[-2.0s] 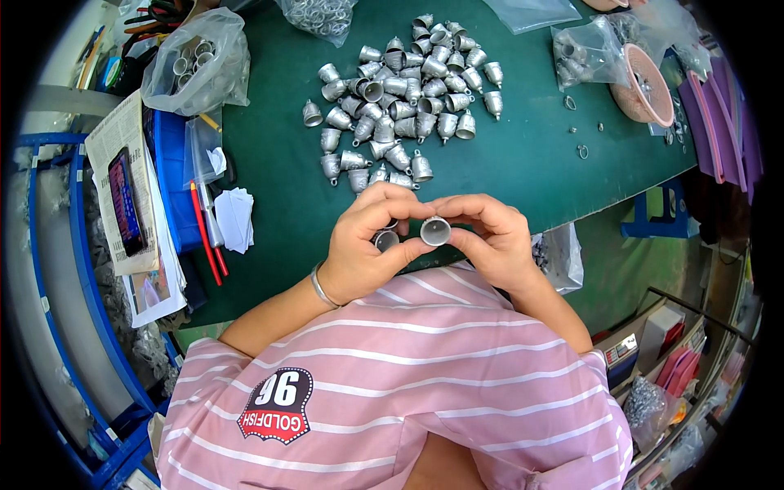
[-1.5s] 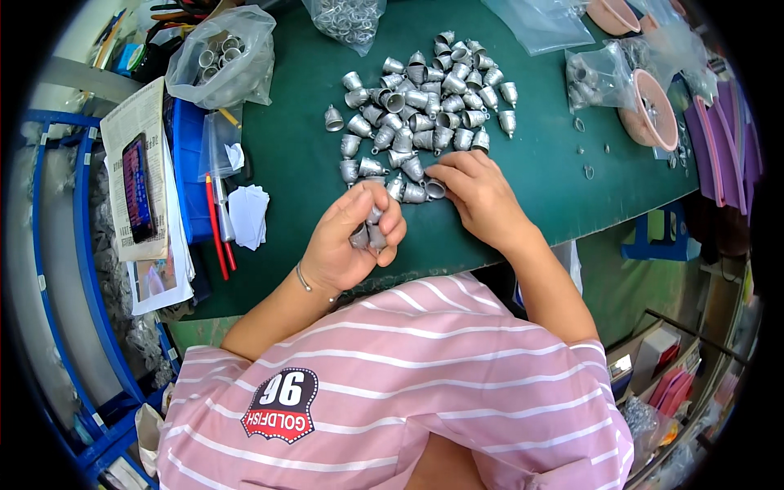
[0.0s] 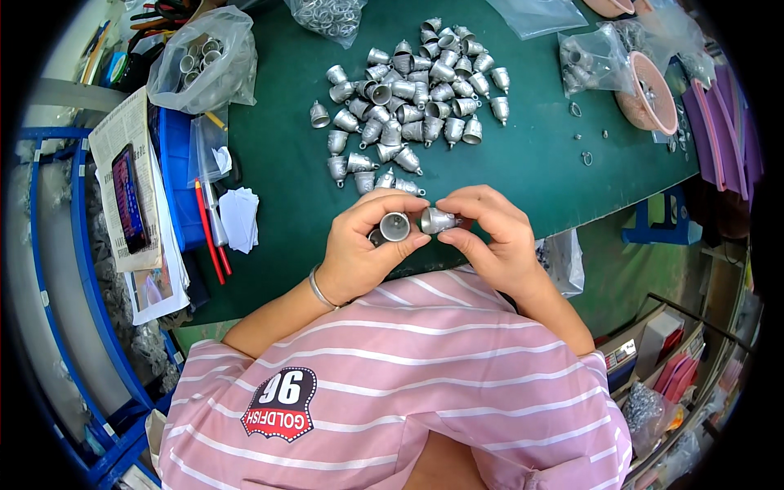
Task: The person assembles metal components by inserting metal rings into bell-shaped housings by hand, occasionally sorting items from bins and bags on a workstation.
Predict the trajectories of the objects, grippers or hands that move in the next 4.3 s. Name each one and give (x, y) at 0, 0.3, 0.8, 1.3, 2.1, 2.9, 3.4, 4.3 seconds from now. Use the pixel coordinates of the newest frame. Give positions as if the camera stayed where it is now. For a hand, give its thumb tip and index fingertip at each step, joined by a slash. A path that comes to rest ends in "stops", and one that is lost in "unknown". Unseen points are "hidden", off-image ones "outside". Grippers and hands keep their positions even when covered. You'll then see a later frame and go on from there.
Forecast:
silver metal bell housing: (377, 236) (375, 243) (379, 230) (382, 219) stops
silver metal bell housing: (437, 220) (438, 226) (570, 247) hidden hidden hidden hidden hidden
silver metal bell housing: (408, 160) (408, 160) (413, 161) (427, 168) (436, 206) (431, 208) hidden hidden
silver metal bell housing: (408, 187) (408, 187) (408, 187) (408, 187) hidden hidden (407, 191) (433, 209)
left hand: (423, 238)/(421, 205) (428, 248)/(423, 211) (421, 176)/(419, 165) (409, 176)/(411, 170) (423, 223)/(428, 186) (426, 223)/(420, 187) (399, 200)/(405, 177) (419, 229)/(420, 194)
right hand: (445, 234)/(447, 209) (438, 236)/(438, 209) (587, 238)/(576, 221) (568, 222)/(578, 210) (450, 217)/(455, 190) (446, 218)/(446, 195) (472, 203)/(471, 190) (441, 218)/(439, 198)

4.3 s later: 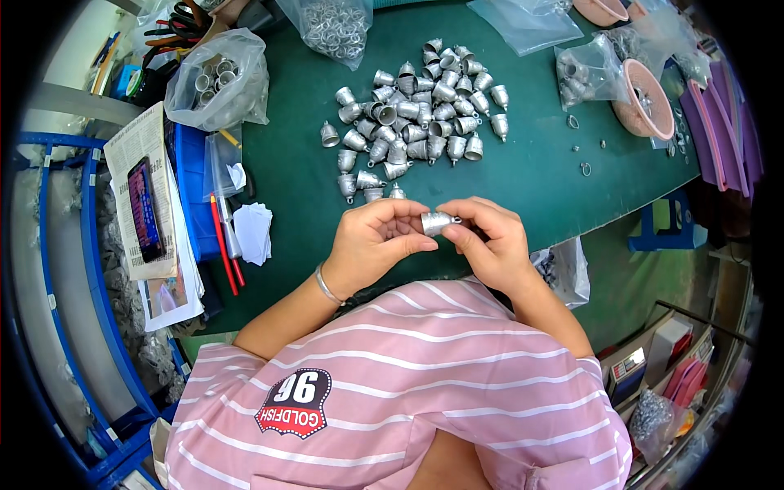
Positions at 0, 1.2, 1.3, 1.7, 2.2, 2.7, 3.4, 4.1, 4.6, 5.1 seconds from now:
silver metal bell housing: (390, 234) (390, 234) (386, 232) (408, 222) (433, 232) (431, 235) (428, 241) hidden hidden hidden
silver metal bell housing: (437, 223) (579, 267) (586, 272) hidden hidden hidden hidden hidden hidden hidden
silver metal bell housing: (397, 194) (397, 194) (397, 194) (397, 194) (397, 194) (397, 194) (397, 194) (401, 201) (428, 229) (432, 229)
left hand: (425, 242)/(425, 210) (374, 220)/(373, 202) (375, 230)/(375, 210) (400, 231)/(398, 222) (413, 234)/(422, 236) (421, 250)/(409, 207) (421, 253)/(419, 222) (393, 210)/(400, 190) (414, 225)/(417, 215) (406, 216)/(419, 218)
right hand: (445, 231)/(443, 213) (586, 248)/(581, 240) (595, 248)/(591, 246) (564, 239)/(575, 223) (442, 244)/(443, 225) (442, 248)/(442, 224) (439, 249)/(437, 225) (590, 263)/(599, 250) (434, 242)/(434, 214) (438, 241)/(440, 220)

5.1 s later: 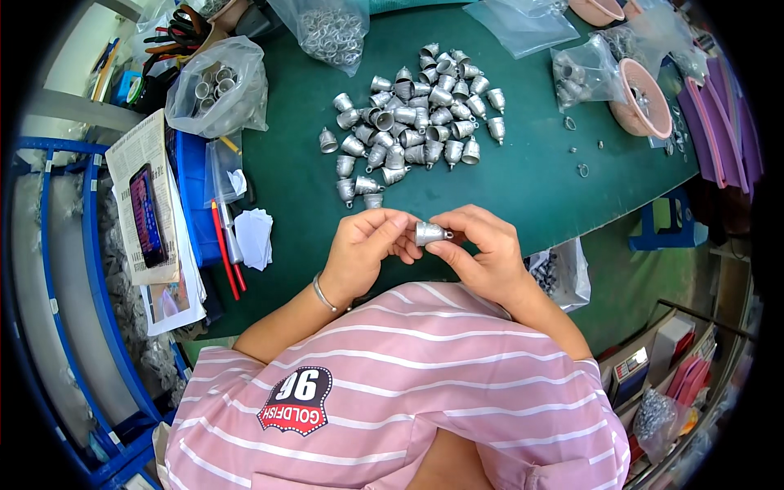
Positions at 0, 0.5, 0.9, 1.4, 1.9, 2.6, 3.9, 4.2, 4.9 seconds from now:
silver metal bell housing: (430, 233) (432, 230) (432, 234) (487, 246) hidden hidden hidden hidden hidden
silver metal bell housing: (374, 200) (374, 200) (374, 200) (374, 202) (374, 204) (432, 237) (427, 239) (440, 244) hidden
silver metal bell housing: (368, 185) (368, 185) (368, 185) (368, 185) (368, 185) (368, 185) (368, 185) (368, 185) (385, 186)
left hand: (403, 220)/(417, 222) (421, 248)/(417, 211) (421, 250)/(419, 215) (391, 223)/(386, 196) (378, 212)/(374, 198) (406, 225)/(425, 221) (420, 253)/(418, 220) (414, 246)/(416, 225) (383, 201)/(381, 176)
right hand: (435, 244)/(437, 224) (440, 239)/(441, 219) (438, 248)/(441, 220) (487, 256)/(490, 232) (594, 264)/(604, 252) (441, 244)/(439, 226) (442, 248)/(441, 227) (449, 250)/(449, 228) (559, 241)/(567, 227)

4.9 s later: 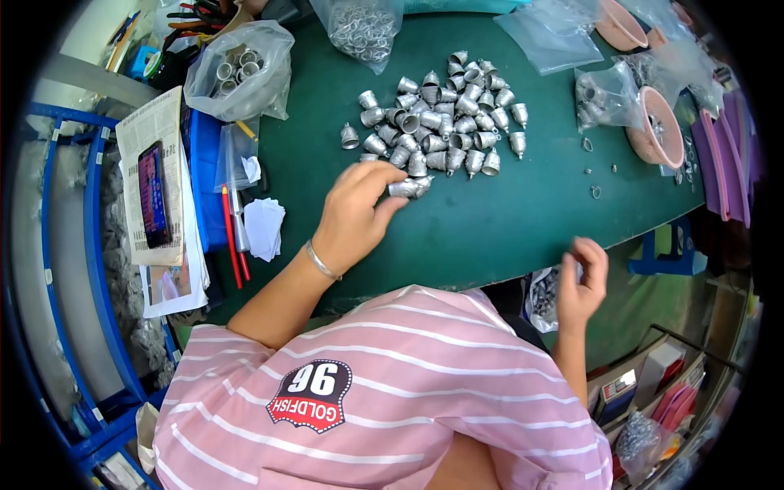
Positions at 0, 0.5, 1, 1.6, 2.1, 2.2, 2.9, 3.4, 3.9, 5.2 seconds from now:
silver metal bell housing: (403, 189) (447, 238) (447, 240) (445, 244) (586, 268) (606, 288) hidden hidden hidden hidden
silver metal bell housing: (366, 191) (366, 191) (366, 191) (366, 191) (366, 191) (366, 192) (372, 192) (373, 193) (389, 206) (388, 205)
silver metal ring clasp: hidden hidden hidden hidden hidden hidden (172, 218) (172, 218) (172, 218) (203, 176)
left hand: (399, 203)/(400, 179) (437, 256)/(441, 223) (439, 256)/(441, 222) (435, 260)/(433, 221) (366, 187)/(355, 165) (362, 191)/(346, 163) (387, 207)/(375, 166) (387, 207)/(379, 175) (391, 206)/(389, 188) (382, 210)/(378, 196)
right hand: (566, 259)/(575, 245) (453, 246)/(454, 223) (455, 247)/(458, 224) (455, 255)/(456, 233) (571, 275)/(591, 258) (590, 289)/(607, 277) (413, 211)/(398, 175) (421, 205)/(406, 183) (422, 205)/(407, 191) (196, 164)/(197, 156)

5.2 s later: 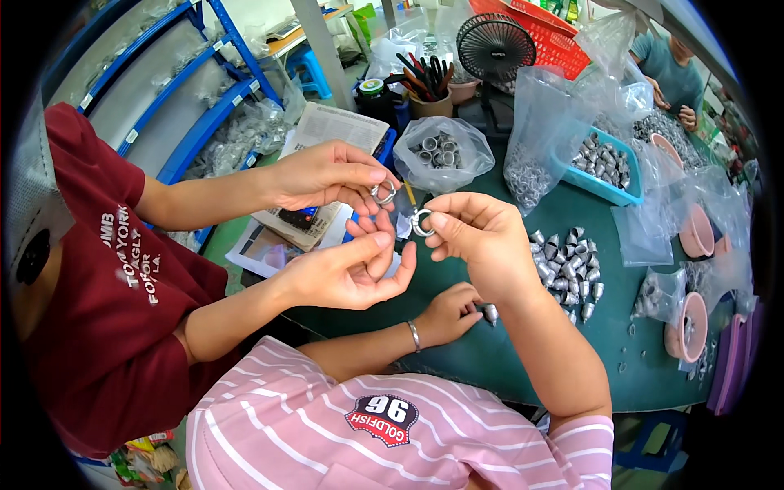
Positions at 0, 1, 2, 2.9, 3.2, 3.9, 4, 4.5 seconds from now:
silver metal ring clasp: (424, 223) (455, 262) (419, 249) (390, 250) (381, 247) (400, 240) (387, 243) (386, 244)
left hand: (476, 314)/(480, 303) (450, 256)/(461, 252) (403, 244)/(419, 232) (400, 260)/(352, 213) (390, 259)/(348, 211) (367, 250)/(366, 239) (377, 256)/(377, 245) (378, 257)/(375, 247)
right hand: (432, 215)/(427, 207) (460, 278)/(464, 266) (444, 275)/(443, 266) (414, 275)/(414, 260) (405, 274)/(405, 255) (397, 241)/(394, 235) (392, 242)/(390, 237) (394, 251)/(388, 234)

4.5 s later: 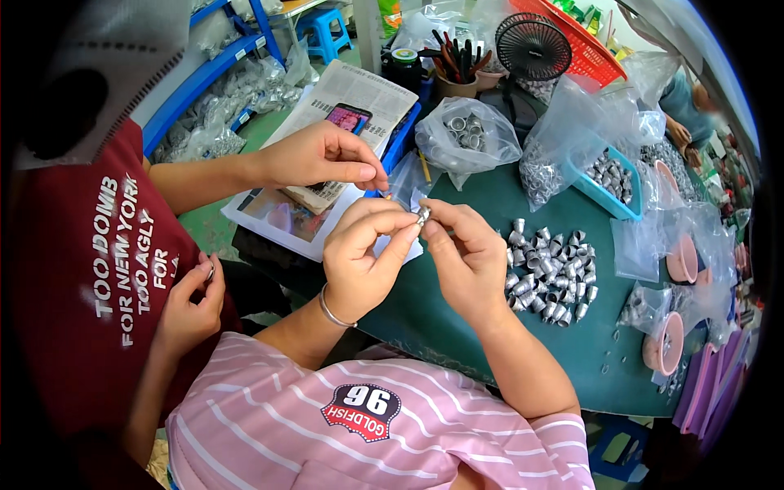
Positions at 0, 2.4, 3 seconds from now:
left hand: (413, 229)/(412, 218) (398, 215)/(406, 201) (414, 229)/(409, 219)
right hand: (430, 224)/(426, 206) (432, 222)/(424, 207) (415, 232)/(399, 216)

